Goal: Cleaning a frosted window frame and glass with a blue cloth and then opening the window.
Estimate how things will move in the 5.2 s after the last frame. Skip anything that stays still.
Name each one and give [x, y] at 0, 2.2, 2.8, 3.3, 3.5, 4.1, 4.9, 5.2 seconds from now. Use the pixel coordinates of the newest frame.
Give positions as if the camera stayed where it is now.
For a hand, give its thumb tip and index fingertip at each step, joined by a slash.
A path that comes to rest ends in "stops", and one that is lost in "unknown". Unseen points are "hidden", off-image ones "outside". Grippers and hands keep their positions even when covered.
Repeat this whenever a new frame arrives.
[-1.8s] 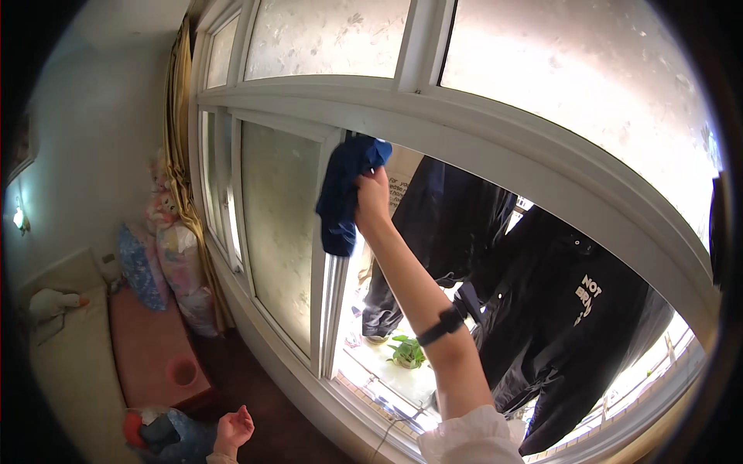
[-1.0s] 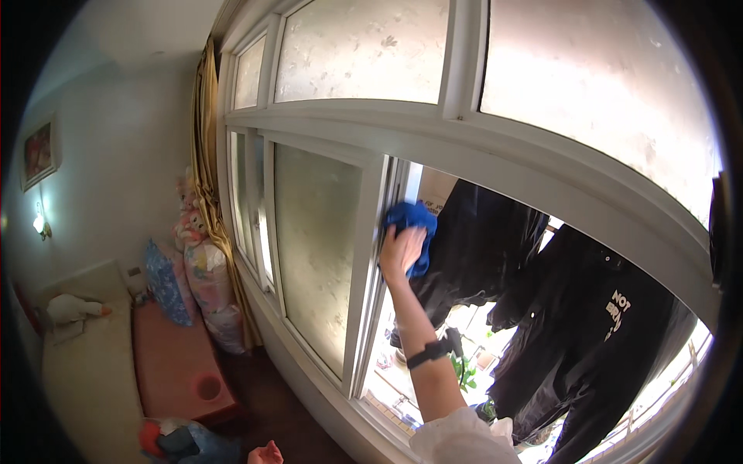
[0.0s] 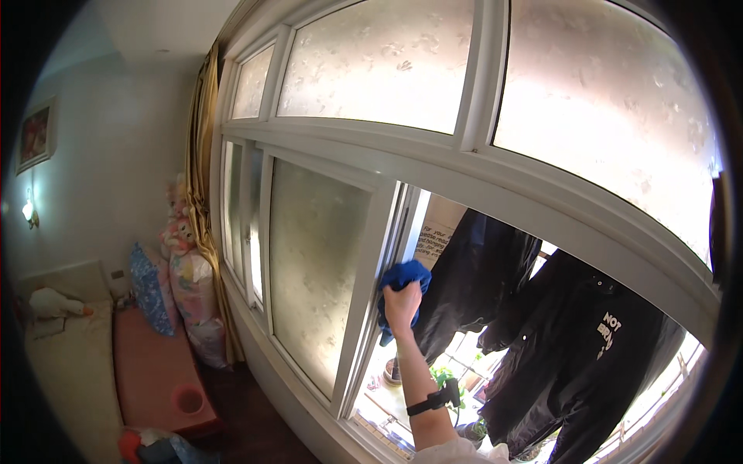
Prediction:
blue cleaning cloth: [404, 287] [374, 432] [391, 415] [398, 371] [404, 359] [394, 258] [391, 262] [383, 304]
left hand: outside [334, 445]/[340, 443] [393, 380]/[399, 380] [402, 335]/[406, 333] [392, 316]/[392, 314] [373, 274]/[358, 261] [371, 276]/[356, 261] [361, 278]/[355, 259]
right hand: [389, 285]/[402, 278] [370, 429]/[369, 421] [427, 440]/[418, 429] [405, 343]/[413, 327] [404, 323]/[408, 314] [407, 203]/[416, 193] [400, 199]/[406, 192] [385, 247]/[389, 240]

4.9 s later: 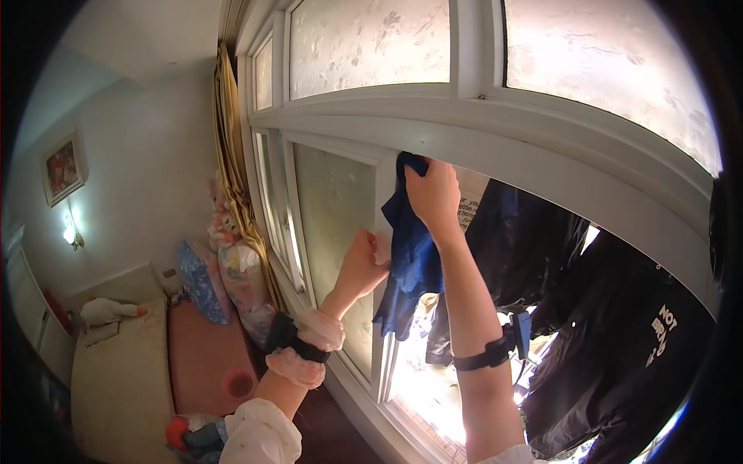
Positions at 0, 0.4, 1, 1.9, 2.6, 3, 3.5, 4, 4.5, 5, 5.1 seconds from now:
blue cleaning cloth: [406, 244] [401, 291] [406, 288] [395, 303] [383, 373] [373, 386] [374, 402] [376, 414] [408, 335] [385, 394] [388, 396]
left hand: [392, 259]/[373, 243] [380, 262]/[373, 241] [378, 254]/[371, 242] [378, 246]/[372, 242] [391, 255]/[375, 241] [387, 254]/[369, 236] [382, 244]/[372, 228] [375, 243]/[367, 229] [384, 256]/[366, 239] [391, 254]/[371, 237] [391, 254]/[371, 236]
right hand: [409, 169]/[417, 160] [401, 226]/[406, 217] [410, 223]/[415, 220] [404, 245]/[407, 246] [389, 355]/[391, 354] [381, 377]/[380, 377] [381, 394]/[381, 395] [382, 404]/[382, 405] [410, 340]/[421, 322] [392, 387]/[397, 379] [389, 394]/[391, 385]

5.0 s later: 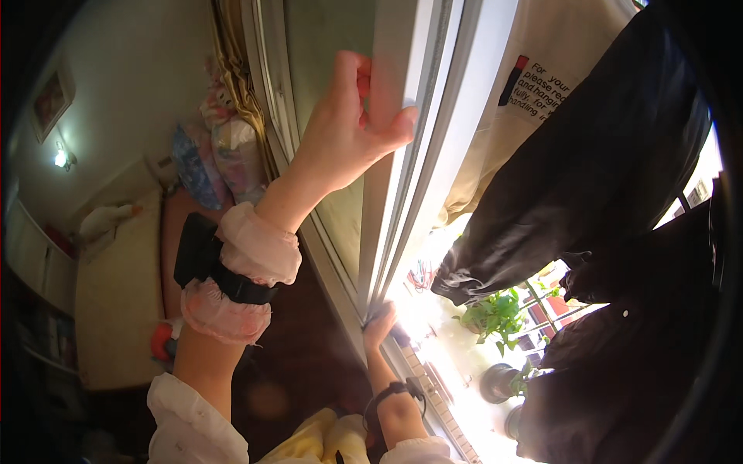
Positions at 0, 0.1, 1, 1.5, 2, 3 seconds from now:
blue cleaning cloth: [374, 320] [377, 326] [485, 405] [578, 338] [531, 44] hidden
left hand: [415, 115]/[378, 78] [414, 114]/[378, 76] [470, 349]/[471, 344] [664, 236]/[676, 209] outside unknown
right hand: [384, 313]/[392, 303] [378, 324]/[383, 312] [572, 412]/[584, 395] [551, 366]/[556, 336] outside unknown

